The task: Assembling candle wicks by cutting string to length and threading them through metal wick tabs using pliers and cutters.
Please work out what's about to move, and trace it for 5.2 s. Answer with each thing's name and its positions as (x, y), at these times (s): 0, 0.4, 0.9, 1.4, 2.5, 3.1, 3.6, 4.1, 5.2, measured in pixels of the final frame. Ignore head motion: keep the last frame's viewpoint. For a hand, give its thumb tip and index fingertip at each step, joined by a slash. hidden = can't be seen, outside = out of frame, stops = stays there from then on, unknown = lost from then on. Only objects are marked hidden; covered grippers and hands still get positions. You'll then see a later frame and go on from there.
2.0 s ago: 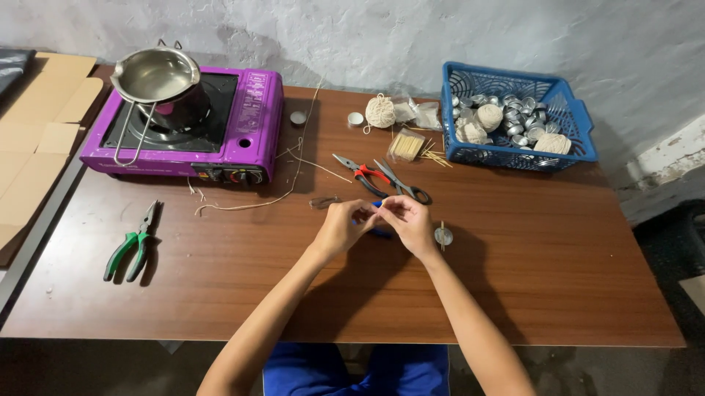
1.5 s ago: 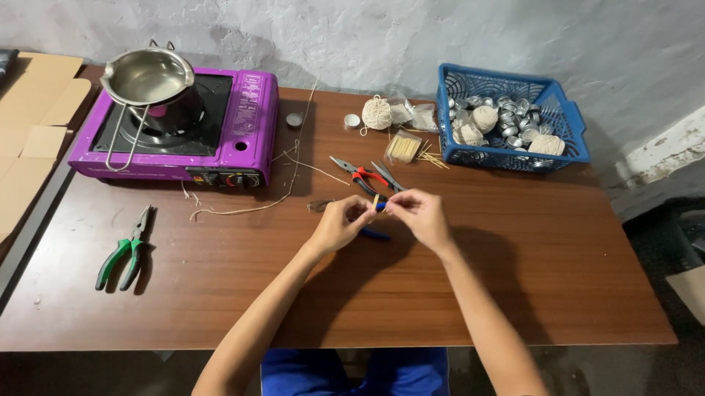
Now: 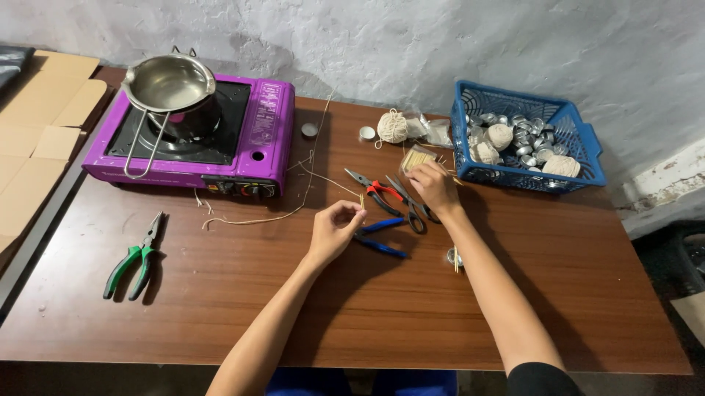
black-handled scissors: (410, 204) (410, 204) (410, 204) (410, 204) (410, 204) (413, 205) (425, 199) (395, 278) (395, 275)
pair of wooden toothpicks: (362, 202) (364, 203) (365, 203) (377, 213) (377, 273) stops
short length of wick string: (329, 181) (329, 181) (329, 181) (329, 181) (329, 181) (312, 175) (316, 200) (342, 250) (311, 260)
left hand: (368, 213)/(364, 209) (367, 214)/(363, 209) (368, 215)/(365, 211) (374, 225)/(373, 219) (346, 240)/(344, 232) (356, 196)/(356, 185) (368, 186)/(371, 178) (378, 250)/(366, 237) (346, 262)/(342, 248)
right hand: (408, 178)/(408, 178) (404, 172)/(413, 164) (404, 170)/(414, 158) (386, 210)/(386, 200) (381, 276)/(379, 274) (420, 226)/(426, 210) (425, 225)/(426, 202) (378, 289)/(386, 292) (386, 292)/(389, 289)

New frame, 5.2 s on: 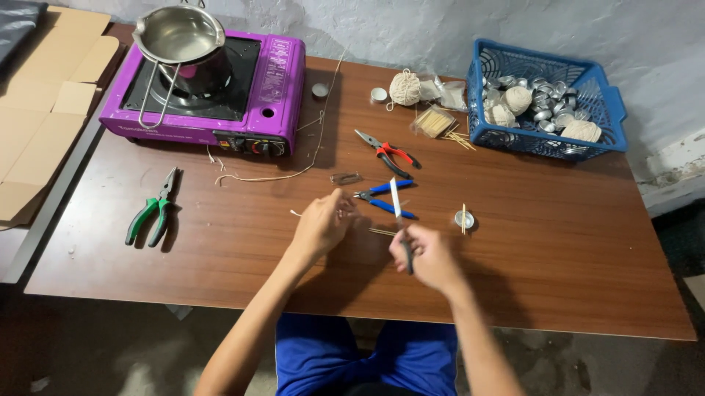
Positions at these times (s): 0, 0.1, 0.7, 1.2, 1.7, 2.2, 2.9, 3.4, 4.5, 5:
black-handled scissors: (401, 225) (423, 214) (424, 199) (447, 162) (424, 151) stops
small bundle of thin wire: (346, 178) (346, 178) (346, 178) (346, 178) (346, 178) (362, 172) (385, 164) (387, 166) (387, 165) (385, 171)
short length of wick string: (319, 213) (315, 200) (353, 153) (362, 144) stops
left hand: (353, 218)/(350, 204) (349, 203)/(344, 187) (417, 181)/(418, 168) (368, 194)/(363, 188) (354, 222)/(345, 211) (351, 177)/(343, 169) (388, 171)/(385, 164) (384, 177)/(382, 166) (384, 176)/(378, 167) (386, 178)/(384, 174)
right hand: (391, 245)/(395, 243) (417, 223)/(422, 223) (435, 220)/(434, 196) (452, 187)/(453, 174) (435, 169)/(436, 153) (387, 191)/(386, 170) (386, 166)/(390, 159) (393, 163)/(390, 162) (391, 169)/(393, 161) (385, 169)/(385, 163)

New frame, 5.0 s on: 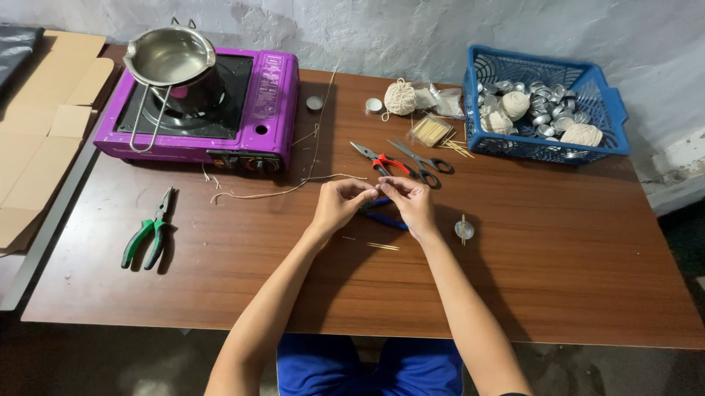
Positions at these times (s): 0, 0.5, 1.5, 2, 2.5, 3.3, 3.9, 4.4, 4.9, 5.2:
blue-handled cutters: (380, 211) (380, 211) (380, 211) (380, 211) (380, 211) (377, 212) (399, 206) (386, 202) stops
small bundle of thin wire: (376, 187) (385, 184) (378, 188) (369, 195) (368, 182) (354, 171) (342, 165) (346, 167) stops
left hand: (379, 193)/(377, 189) (370, 184)/(370, 185) (371, 185)/(371, 173) (373, 207)/(373, 192) (374, 197)/(370, 185) (362, 182)/(357, 173) (351, 172)/(346, 167) (356, 175)/(353, 171) stops
right hand: (378, 184)/(377, 178) (392, 177)/(390, 173) (384, 182)/(388, 175) (370, 193)/(369, 178) (375, 190)/(377, 172) (385, 241)/(390, 202) (396, 218)/(397, 201) (379, 208)/(383, 205) (381, 208)/(385, 210) (383, 204)/(388, 211)

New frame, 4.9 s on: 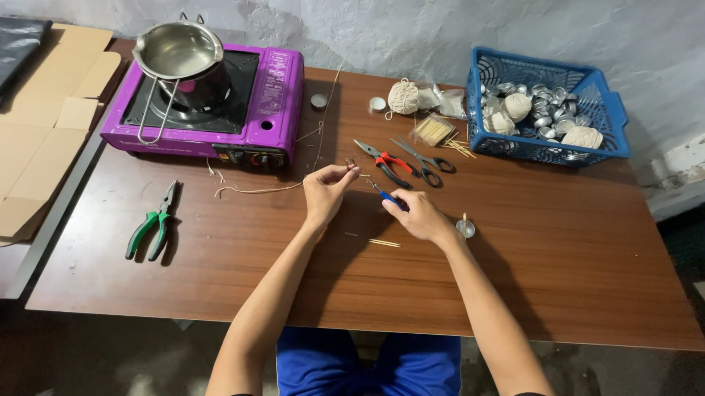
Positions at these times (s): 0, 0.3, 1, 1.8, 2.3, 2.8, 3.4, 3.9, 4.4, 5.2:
blue-handled cutters: (389, 198) (391, 198) (385, 205) (398, 210) stops
pair of wooden toothpicks: (384, 243) (384, 243) (384, 243) (383, 242) (379, 240) (385, 231) (384, 230) (384, 231) (384, 230) (384, 222)
small bundle of thin wire: (350, 164) (351, 164) (344, 175) (349, 191) stops
left hand: (360, 172)/(356, 167) (361, 173)/(358, 166) (355, 188)/(347, 173) (334, 196)/(329, 190) (323, 226)/(320, 221) (338, 229)/(337, 215) (337, 228)/(334, 217) (329, 224)/(326, 223) (328, 226)/(319, 220) (358, 215)/(352, 210)
right hand: (384, 203)/(387, 206) (385, 200)/(390, 207) (383, 217)/(396, 197) (389, 246)/(390, 238) (391, 247)/(395, 245) (387, 243)/(394, 236) (386, 244)/(392, 236) (386, 246)/(392, 237) (386, 245)/(391, 237) (384, 229)/(385, 227)

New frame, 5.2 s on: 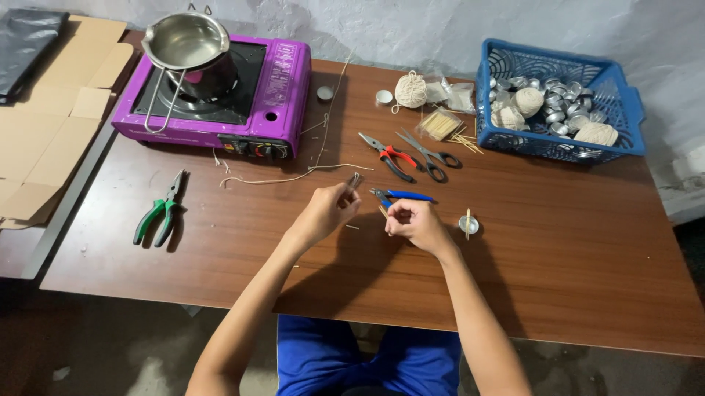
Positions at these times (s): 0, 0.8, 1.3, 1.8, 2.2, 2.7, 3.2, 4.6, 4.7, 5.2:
pair of wooden toothpicks: (386, 215) (394, 190) stops
left hand: (359, 207)/(354, 202) (392, 192)/(394, 187) (388, 190)/(386, 183) (392, 197)/(390, 189) (395, 196)/(395, 189) (393, 196)/(392, 191) (391, 190)/(392, 192) stops
right hand: (386, 222)/(386, 220) (395, 196)/(396, 190) (396, 191)/(395, 181) (399, 191)/(396, 182) (399, 192)/(395, 186) (400, 191)/(394, 186) (403, 191)/(392, 188) (394, 192)/(390, 186) stops

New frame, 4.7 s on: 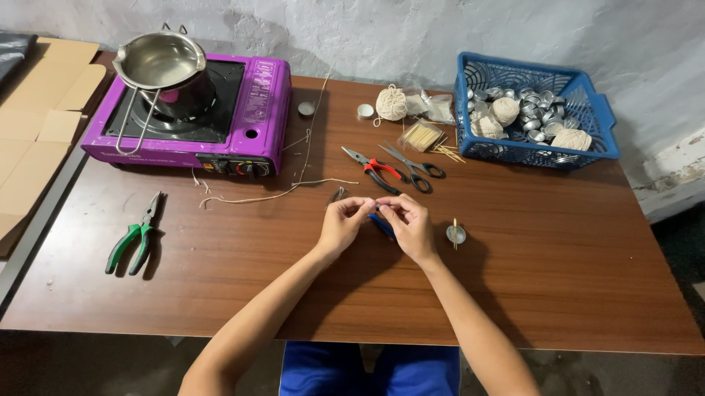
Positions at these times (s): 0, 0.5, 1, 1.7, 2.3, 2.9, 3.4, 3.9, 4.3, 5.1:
left hand: (377, 202)/(378, 202) (377, 200)/(377, 202) (384, 208)/(380, 206) (366, 211)/(360, 212) (371, 208)/(369, 205) (374, 214)/(364, 220) (374, 207)/(370, 199) (375, 207)/(368, 194) (374, 212)/(365, 200) (379, 214)/(366, 198)

